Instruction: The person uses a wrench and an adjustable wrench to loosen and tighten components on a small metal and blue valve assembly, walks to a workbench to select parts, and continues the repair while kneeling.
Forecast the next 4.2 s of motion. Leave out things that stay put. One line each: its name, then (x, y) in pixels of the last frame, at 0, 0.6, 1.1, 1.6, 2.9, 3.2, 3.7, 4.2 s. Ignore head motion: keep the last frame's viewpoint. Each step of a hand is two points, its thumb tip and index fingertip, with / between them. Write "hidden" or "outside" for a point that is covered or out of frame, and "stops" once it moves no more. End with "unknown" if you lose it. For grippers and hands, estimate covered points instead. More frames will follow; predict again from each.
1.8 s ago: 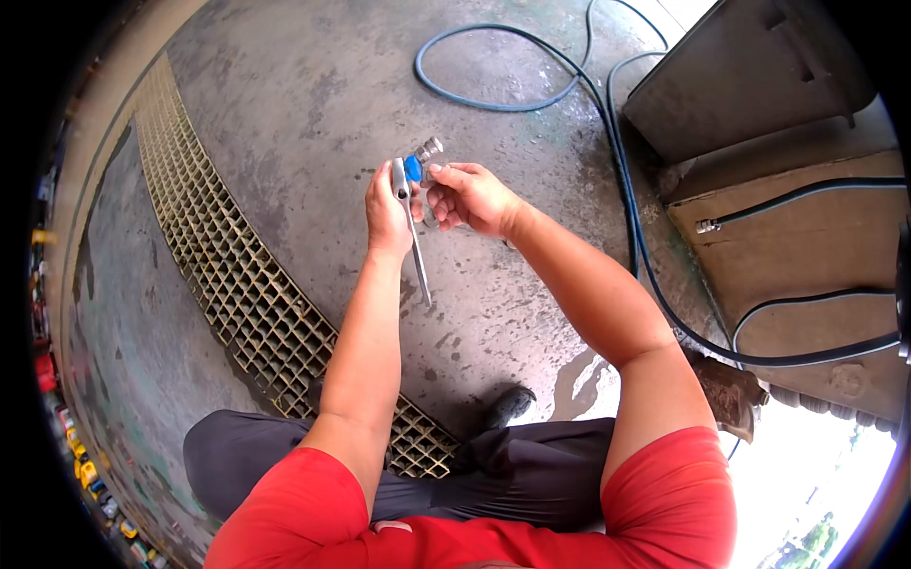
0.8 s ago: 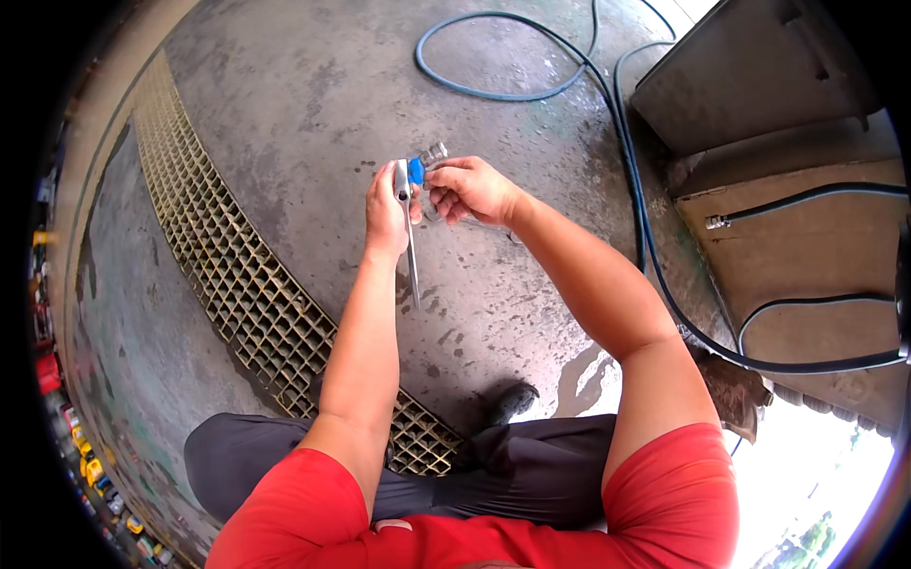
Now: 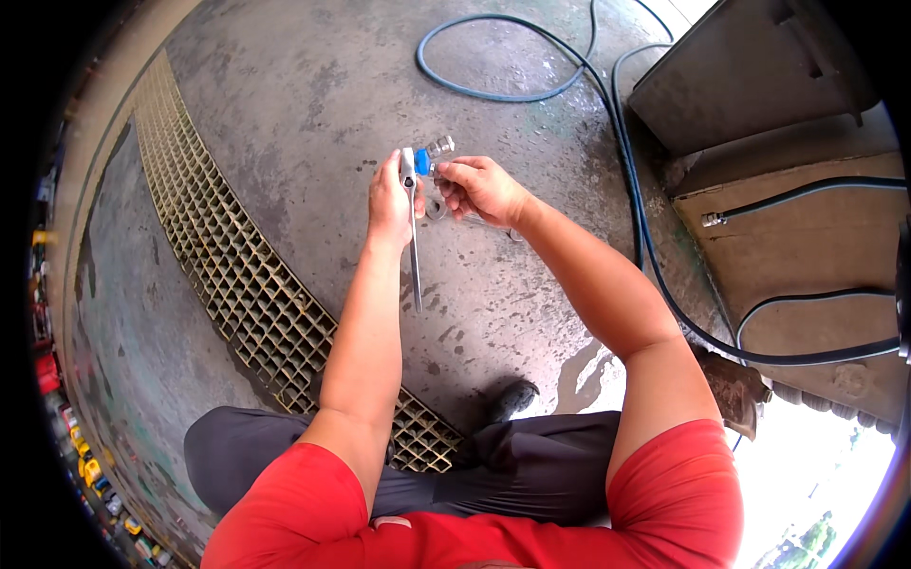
blue and metal Y-shaped valve assembly: (427, 158) (430, 160) (433, 161) (426, 166) (400, 155) (413, 145) (415, 141) (385, 141)
large silver adjustable wrench: (413, 228) (411, 228) (413, 228) (410, 233) (395, 230) (407, 235) (408, 235) (386, 189)
dark steel open-end wrench: (471, 220) (471, 220) (471, 220) (471, 220) (475, 175) (476, 158) (470, 161) (416, 223)
left hand: (390, 153)/(413, 174) (393, 153)/(414, 171) (395, 155)/(417, 170) (389, 159)/(410, 176) (365, 145)/(403, 162) (384, 140)/(425, 156) (385, 138)/(423, 155) (335, 155)/(376, 162)
right hand: (440, 164)/(438, 183) (439, 168)/(439, 181) (443, 167)/(444, 184) (436, 170)/(433, 181) (481, 183)/(483, 184) (479, 167)/(484, 166) (473, 167)/(484, 166) (414, 196)/(408, 221)

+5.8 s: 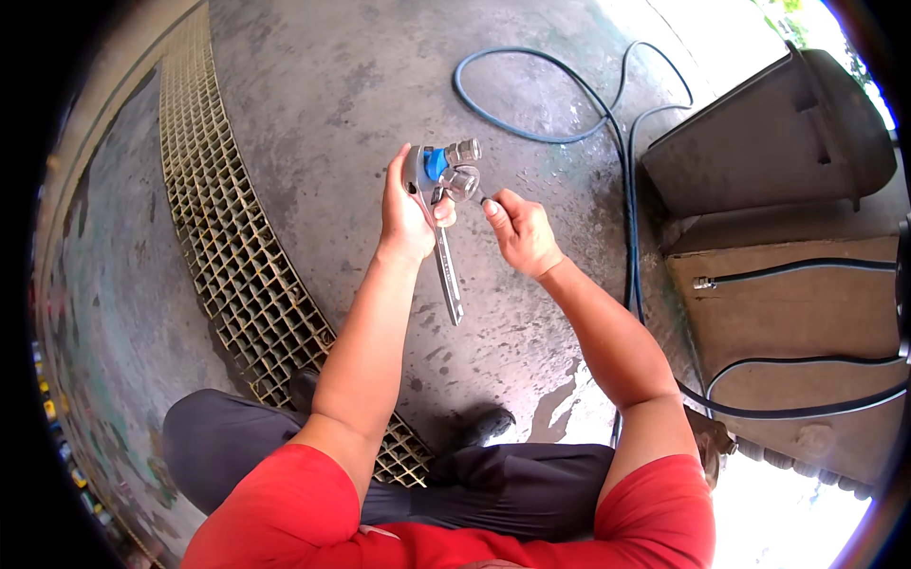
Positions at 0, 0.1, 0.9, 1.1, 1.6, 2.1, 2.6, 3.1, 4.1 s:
blue and metal Y-shaped valve assembly: (446, 164) (444, 162) (439, 177) (440, 177) (441, 183) (457, 180) (463, 175) (449, 184) (444, 202)
large silver adjustable wrench: (438, 239) (441, 236) (446, 253) (437, 245) (433, 259) (433, 256) (430, 259) (434, 256) (439, 274)
dark steel open-end wrench: (488, 206) (483, 207) (462, 234) (473, 237) (487, 217) (493, 210) (502, 200) (485, 215) (495, 268)
left hand: (403, 148)/(444, 169) (399, 148)/(442, 166) (401, 168)/(437, 181) (398, 169)/(430, 187) (405, 170)/(441, 192) (420, 161)/(453, 199) (429, 151)/(458, 193) (409, 164)/(437, 193) (407, 191)/(432, 214)
right hand: (487, 204)/(497, 214) (481, 206)/(488, 222) (463, 220)/(458, 244) (472, 224)/(471, 248) (482, 218)/(493, 223) (492, 213)/(503, 219) (499, 206)/(510, 209) (482, 215)/(495, 229) (492, 269)/(503, 269)

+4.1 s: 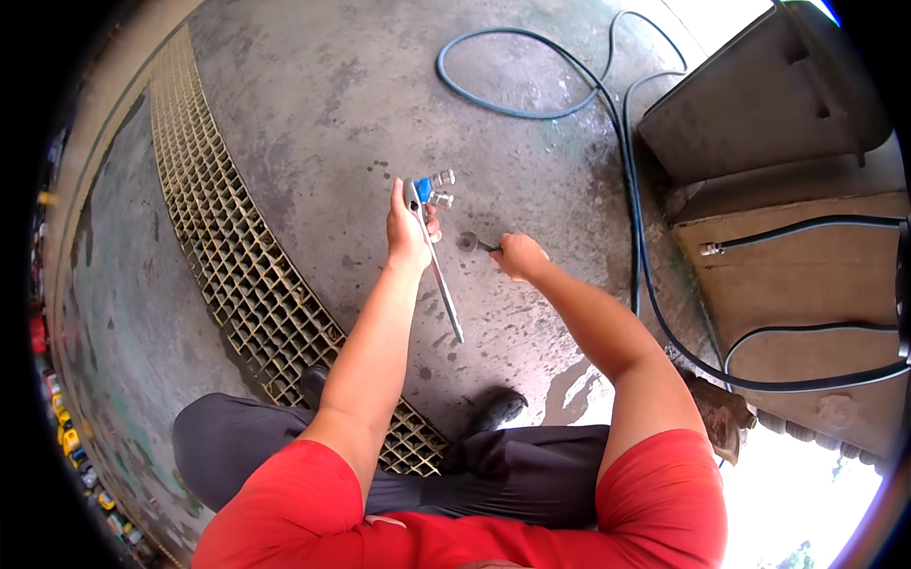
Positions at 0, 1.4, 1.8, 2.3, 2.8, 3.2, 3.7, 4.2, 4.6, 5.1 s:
blue and metal Y-shaped valve assembly: (431, 188) (446, 193) (414, 200) (410, 208) (414, 204) (410, 197) (417, 192) stops
large silver adjustable wrench: (434, 260) (430, 261) (428, 273) (422, 278) (423, 278) (426, 271) (430, 267) (428, 264) stops
dark steel open-end wrench: (492, 249) (506, 238) (506, 238) (506, 238) (503, 240) (469, 247) (457, 247) (452, 249) (447, 246) (446, 245)
left hand: (393, 182)/(421, 201) (410, 186)/(430, 204) (383, 200)/(408, 213) (380, 206)/(404, 222) (381, 205)/(408, 222) (380, 201)/(405, 213) (387, 198)/(410, 208) (384, 198)/(410, 207) (381, 197)/(407, 207) (380, 190)/(410, 204)
right hand: (491, 250)/(503, 250) (467, 169)/(457, 186) (436, 244)/(445, 255) (453, 249)/(458, 241) (490, 249)/(488, 235) (451, 241)/(452, 240) (439, 232)/(446, 233) (429, 230)/(442, 232) stops

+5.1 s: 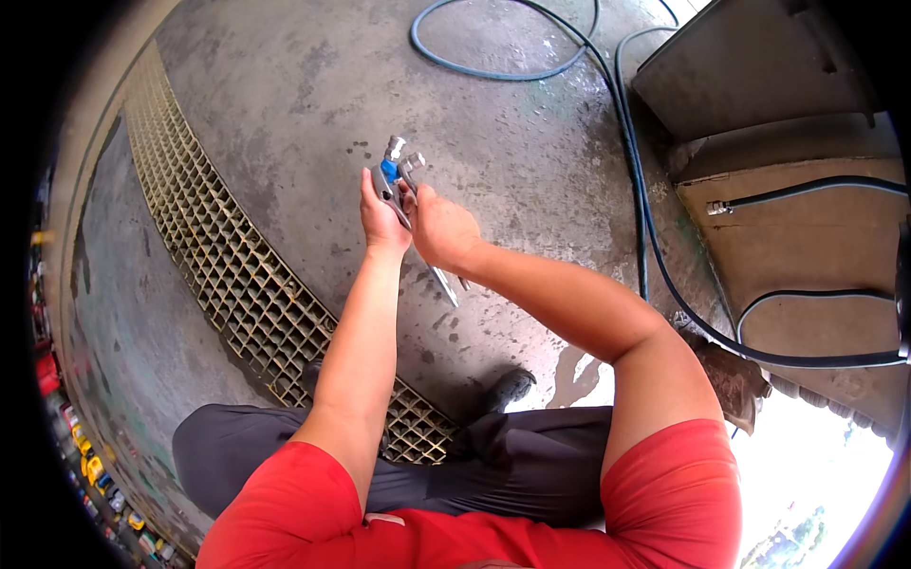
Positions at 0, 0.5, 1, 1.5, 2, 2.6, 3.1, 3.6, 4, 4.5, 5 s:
blue and metal Y-shaped valve assembly: (396, 165) (406, 162) (393, 163) (392, 167) (396, 184) (402, 192) (404, 193) (394, 192) (367, 150) (326, 217) hidden
large silver adjustable wrench: (416, 239) (422, 236) (421, 235) (422, 238) (425, 253) (428, 259) (425, 260) (426, 255) (433, 244) (411, 230) hidden
dark steel open-end wrench: (431, 223) (436, 210) (449, 224) (483, 223) (482, 232) stops
left hand: (362, 171)/(394, 182) (368, 170)/(399, 183) (360, 172)/(387, 182) (356, 175)/(387, 183) (367, 192)/(396, 200) (380, 194)/(391, 205) (400, 187)/(397, 198) (391, 187)/(391, 192) (354, 148)/(369, 150) (309, 221)/(332, 216) unknown
right hand: (416, 212)/(425, 205) (431, 217)/(434, 204) (441, 215)/(445, 209) (482, 227)/(481, 217) (429, 276)/(440, 265) (447, 282)/(444, 269) (445, 281)/(443, 269) (443, 279)/(448, 268) (454, 264)/(455, 252) (443, 295)/(447, 263) outside

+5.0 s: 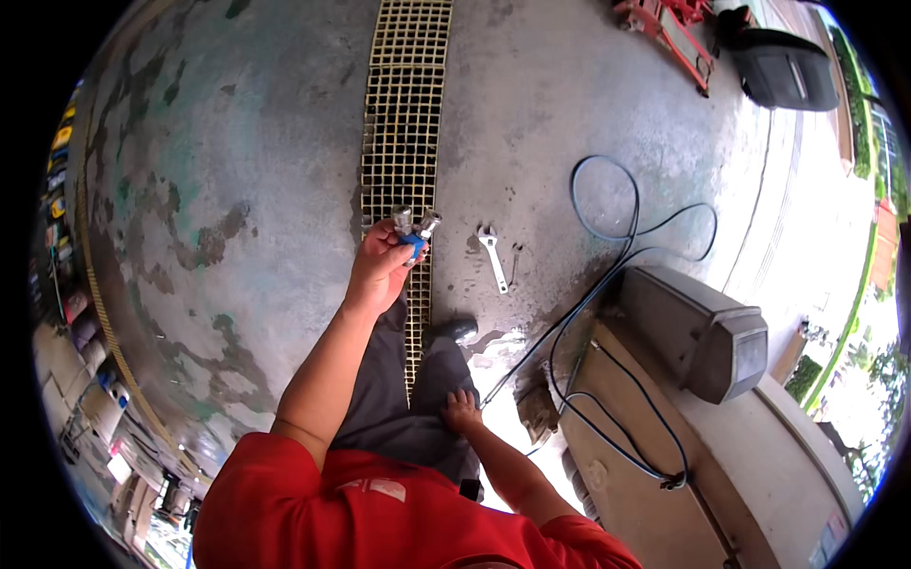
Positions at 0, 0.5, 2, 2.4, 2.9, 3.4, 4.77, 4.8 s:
blue and metal Y-shaped valve assembly: (414, 239) (134, 92) hidden hidden hidden hidden hidden hidden
left hand: (407, 248)/(404, 228) (117, 127)/(145, 69) unknown
right hand: (440, 407)/(451, 391) (537, 303)/(537, 300) outside unknown

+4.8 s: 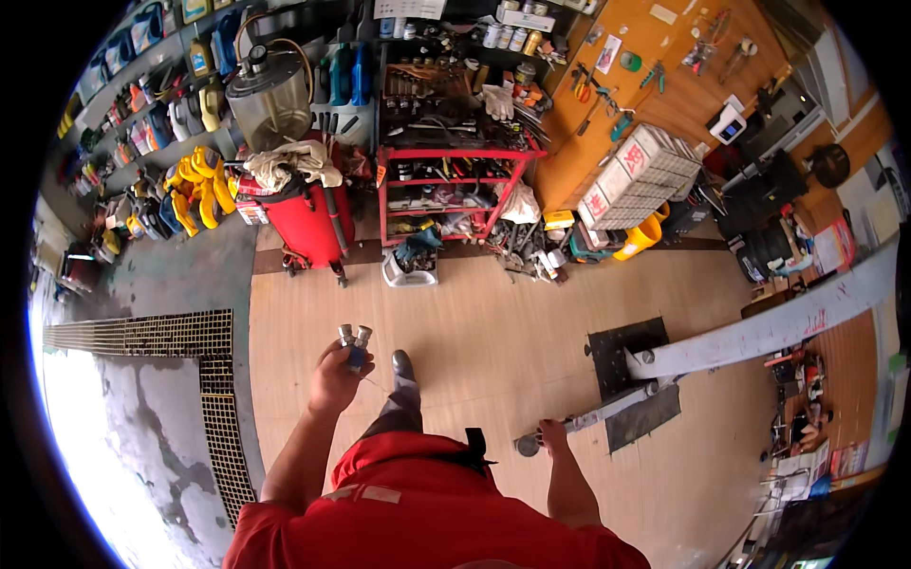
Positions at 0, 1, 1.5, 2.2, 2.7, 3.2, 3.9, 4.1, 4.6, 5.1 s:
blue and metal Y-shaped valve assembly: (356, 350) (422, 168) (403, 161) (411, 154) (407, 144) (398, 133) (403, 130) (399, 142) (405, 158) (416, 153)
silver combination wrench: hidden hidden hidden hidden (392, 98) (408, 105) (417, 117) (417, 123) (402, 77) (391, 99)
left hand: (339, 353)/(351, 347) (414, 167)/(417, 166) (397, 161)/(400, 160) (411, 148)/(401, 157) (406, 142)/(400, 149) (399, 131)/(391, 136) (410, 130)/(399, 133) (408, 139)/(395, 145) (410, 157)/(397, 161) (420, 151)/(407, 156)
right hand: (536, 427)/(532, 428) (557, 243)/(559, 248) (489, 141)/(486, 145) (390, 88)/(391, 91) (391, 82)/(394, 82) (414, 101)/(402, 99) (427, 116)/(413, 114) (424, 122)/(418, 122) (405, 65)/(404, 69) (389, 88)/(394, 89)

